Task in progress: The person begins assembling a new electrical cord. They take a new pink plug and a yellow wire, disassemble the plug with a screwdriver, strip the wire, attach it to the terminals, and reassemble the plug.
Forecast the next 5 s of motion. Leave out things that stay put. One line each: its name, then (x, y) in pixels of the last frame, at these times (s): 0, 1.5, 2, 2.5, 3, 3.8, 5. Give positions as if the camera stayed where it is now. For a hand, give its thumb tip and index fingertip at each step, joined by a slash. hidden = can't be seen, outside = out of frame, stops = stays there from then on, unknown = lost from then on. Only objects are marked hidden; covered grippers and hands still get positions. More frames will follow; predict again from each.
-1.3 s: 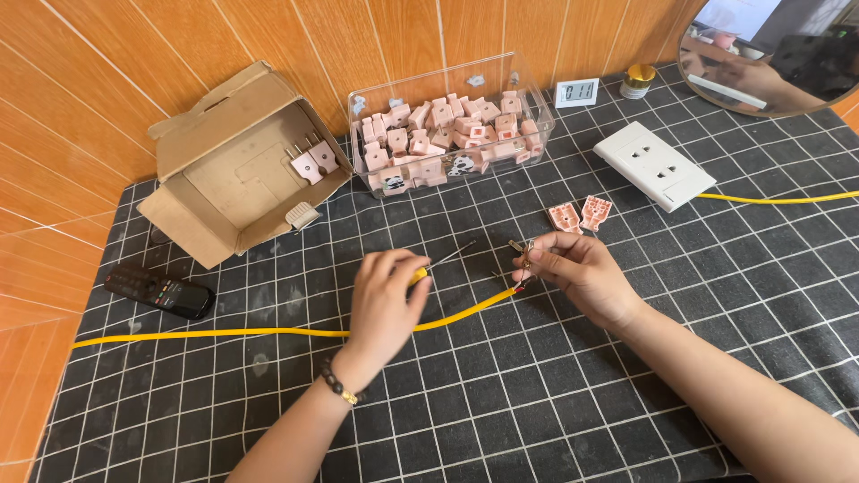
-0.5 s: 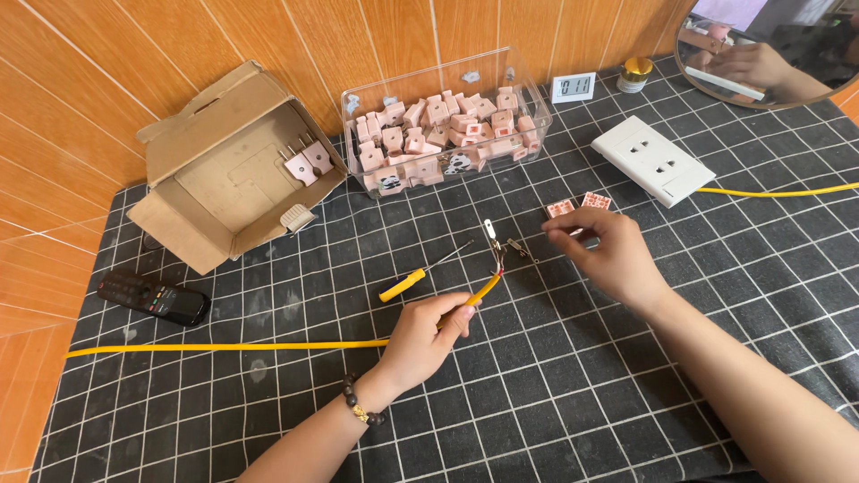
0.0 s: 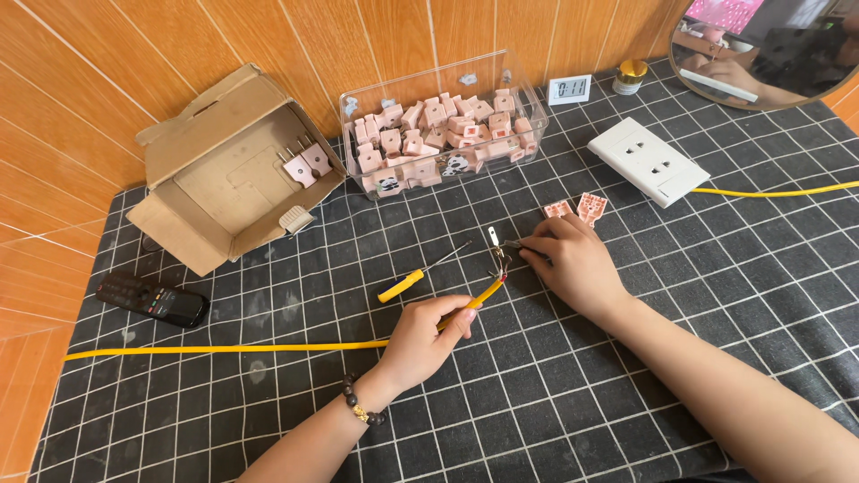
metal plug pin: (514, 246) (531, 247) (525, 253) (524, 254) (525, 255) (526, 249) (498, 284)
right hand: (524, 254)/(526, 246) (538, 242)/(528, 239) (526, 257)/(518, 256) (526, 259)/(518, 253) (526, 260)/(517, 260) (530, 250)/(523, 248) (520, 273)/(517, 282)

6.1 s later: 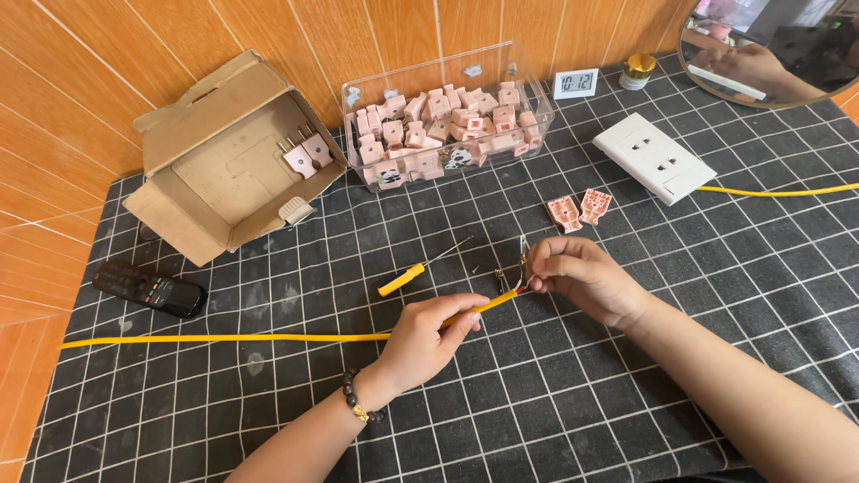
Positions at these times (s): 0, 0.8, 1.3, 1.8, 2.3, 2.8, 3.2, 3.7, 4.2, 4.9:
yellow electrical cable: (295, 338) (295, 333) (294, 322) (287, 352) (284, 369) (285, 374) (285, 389) (285, 379) stops
left hand: (474, 312)/(487, 302) (472, 316)/(488, 303) (463, 307)/(480, 296) (497, 331)/(503, 327) (486, 327)/(497, 316) (494, 333)/(492, 335) (499, 333)/(497, 347) (477, 321)/(485, 332) (491, 323)/(492, 331) (496, 348)/(493, 344)
right hand: (531, 264)/(533, 275) (546, 276)/(539, 271) (539, 278)/(536, 278) (506, 318)/(507, 315) (499, 323)/(502, 330) (507, 339)/(506, 346) (512, 343)/(502, 331) (499, 322)/(503, 325) (506, 323)/(492, 318) (512, 335)/(516, 347)

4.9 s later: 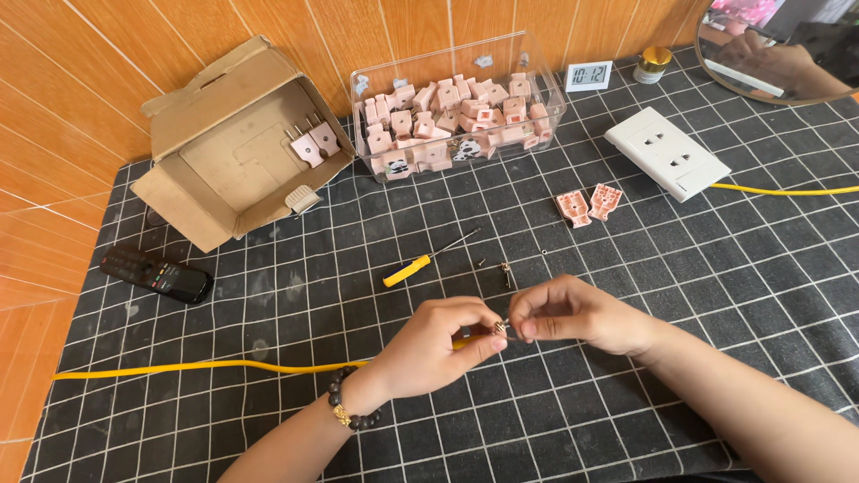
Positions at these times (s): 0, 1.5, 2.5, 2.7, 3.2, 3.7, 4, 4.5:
metal plug pin: (507, 274) (507, 274) (525, 250) (530, 251) (525, 263) (517, 279) stops
left hand: (504, 343)/(500, 339) (476, 293)/(485, 290) (484, 301)/(493, 300) (484, 303)/(492, 303) stops
right hand: (520, 331)/(524, 343) (543, 233)/(545, 264) (530, 263)/(519, 240) (528, 262)/(518, 250) (531, 266)/(524, 258) (521, 280)/(515, 272) (521, 278)/(514, 272) (516, 283)/(509, 278)

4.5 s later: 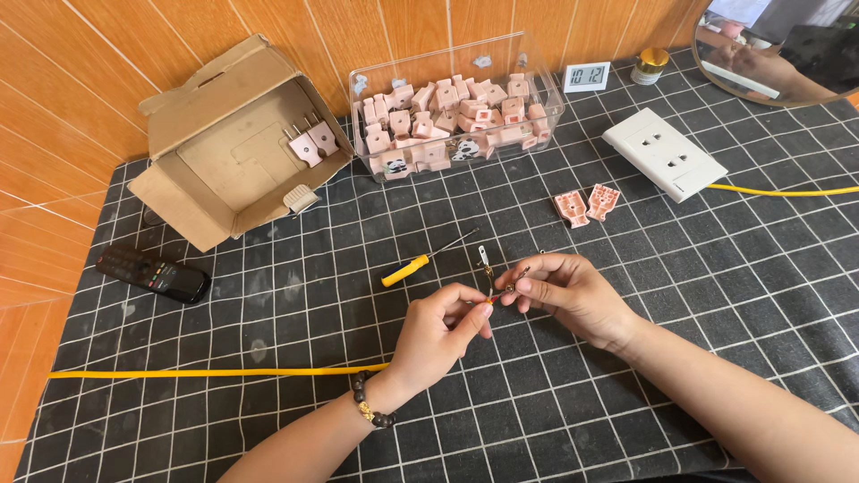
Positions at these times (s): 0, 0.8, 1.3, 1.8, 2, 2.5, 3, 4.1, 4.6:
yellow-handled screwdriver: (421, 260) (418, 250) (426, 276) (432, 284) (432, 284) (435, 283) (435, 286) (436, 285) (387, 235)
yellow electrical cable: (285, 372) (283, 343) (280, 342) (283, 342) (283, 342) (282, 343) (282, 342) (279, 343) (274, 346)
metal plug pin: (511, 286) (520, 259) (513, 260) stops
left hand: (486, 308)/(491, 306) (402, 252)/(414, 242) (423, 276)/(426, 272) (434, 289)/(438, 282) (433, 288)/(438, 278) (436, 290)/(441, 290) (433, 290)/(433, 267) (435, 284)/(453, 255) (393, 243)/(388, 219)
right hand: (513, 285)/(506, 279) (526, 259)/(516, 256) (517, 262)/(509, 262) (516, 263)/(508, 262) (515, 263)/(507, 262) (513, 264)/(508, 264) (513, 263)/(509, 262) (510, 267)/(508, 266) (513, 258)/(510, 259)

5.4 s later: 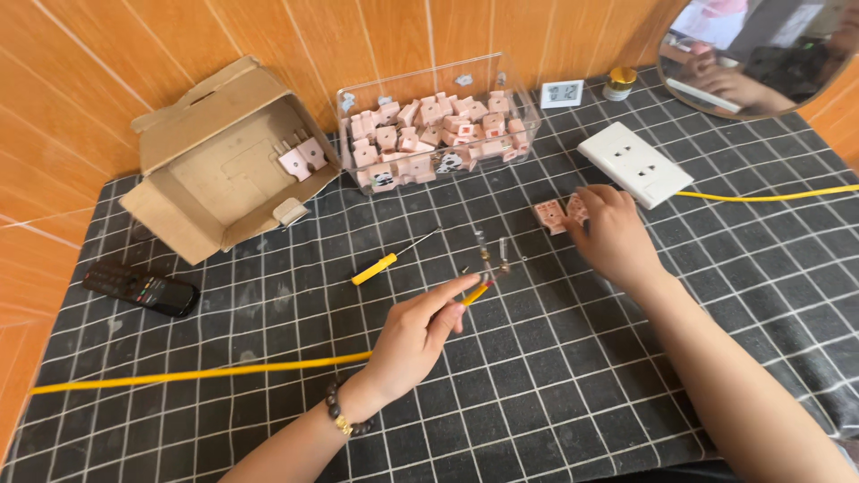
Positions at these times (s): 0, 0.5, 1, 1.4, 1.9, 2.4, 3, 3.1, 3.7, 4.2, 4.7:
yellow electrical cable: (274, 366) (288, 383) (293, 369) (287, 373) (292, 370) (293, 373) (294, 368) (293, 369) (290, 393) (292, 381) (289, 390)
pink plug shell half (base): (577, 208) (578, 210) (520, 265) (505, 270) (504, 274) (506, 273) (505, 273) (502, 276) (484, 311) (493, 288) (495, 289)
metal plug pin: (503, 255) (517, 252) (524, 259) (512, 257) (510, 260) (516, 259) (520, 261) (513, 265) (509, 270) stops
left hand: (457, 305)/(477, 280) (481, 322)/(496, 290) (478, 323)/(495, 292) (470, 318)/(491, 289) (464, 322)/(490, 294) (463, 324)/(493, 292) (465, 329)/(497, 295) (483, 316)/(486, 302) (474, 303)/(484, 292) (486, 317)/(485, 282) (488, 318)/(492, 300)
right hand: (567, 223)/(578, 194) (574, 214)/(574, 195) (513, 271)/(504, 265) (501, 285)/(487, 261) (499, 282)/(485, 267) (504, 273)/(486, 265) (505, 275)/(487, 260) (497, 280)/(480, 278) (477, 319)/(467, 311) (480, 288)/(462, 281) (486, 288)/(467, 279)

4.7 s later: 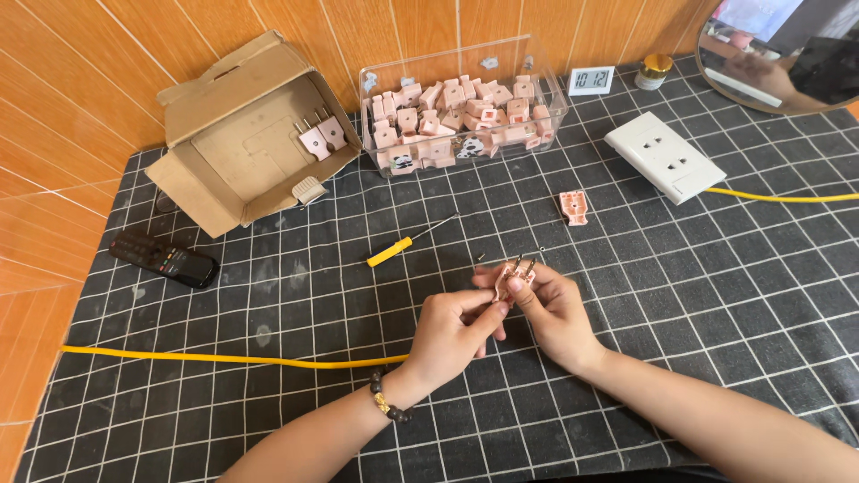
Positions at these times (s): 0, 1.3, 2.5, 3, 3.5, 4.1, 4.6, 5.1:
yellow electrical cable: (305, 364) (307, 368) (300, 365) (301, 365) (302, 363) (293, 379) (288, 380) (304, 344)
pink plug shell half (base): (514, 279) (502, 289) (500, 298) (496, 293) (500, 286) (484, 348) (486, 345) (507, 276)
pink plug shell half (cover): (573, 207) (454, 283) (497, 294) (493, 290) (498, 283) (483, 345) (485, 342) (507, 274)
metal plug pin: (530, 267) (511, 276) hidden hidden hidden hidden hidden hidden
small screw: (481, 256) (481, 256) (481, 256) (481, 256) (481, 256) (481, 256) (489, 268) (499, 282)
left hand: (504, 308)/(509, 290) (459, 303)/(454, 281) (492, 315)/(498, 295) (488, 309)/(494, 294) (492, 309)/(501, 291) (473, 258)/(476, 244) (482, 260)/(471, 269) (492, 284)/(497, 283)
right hand: (504, 277)/(485, 268) (481, 287)/(469, 286) (494, 294)/(475, 281) (496, 299)/(473, 280) (494, 305)/(477, 276) (474, 366)/(465, 350) (474, 368)/(463, 342) (492, 291)/(488, 259)

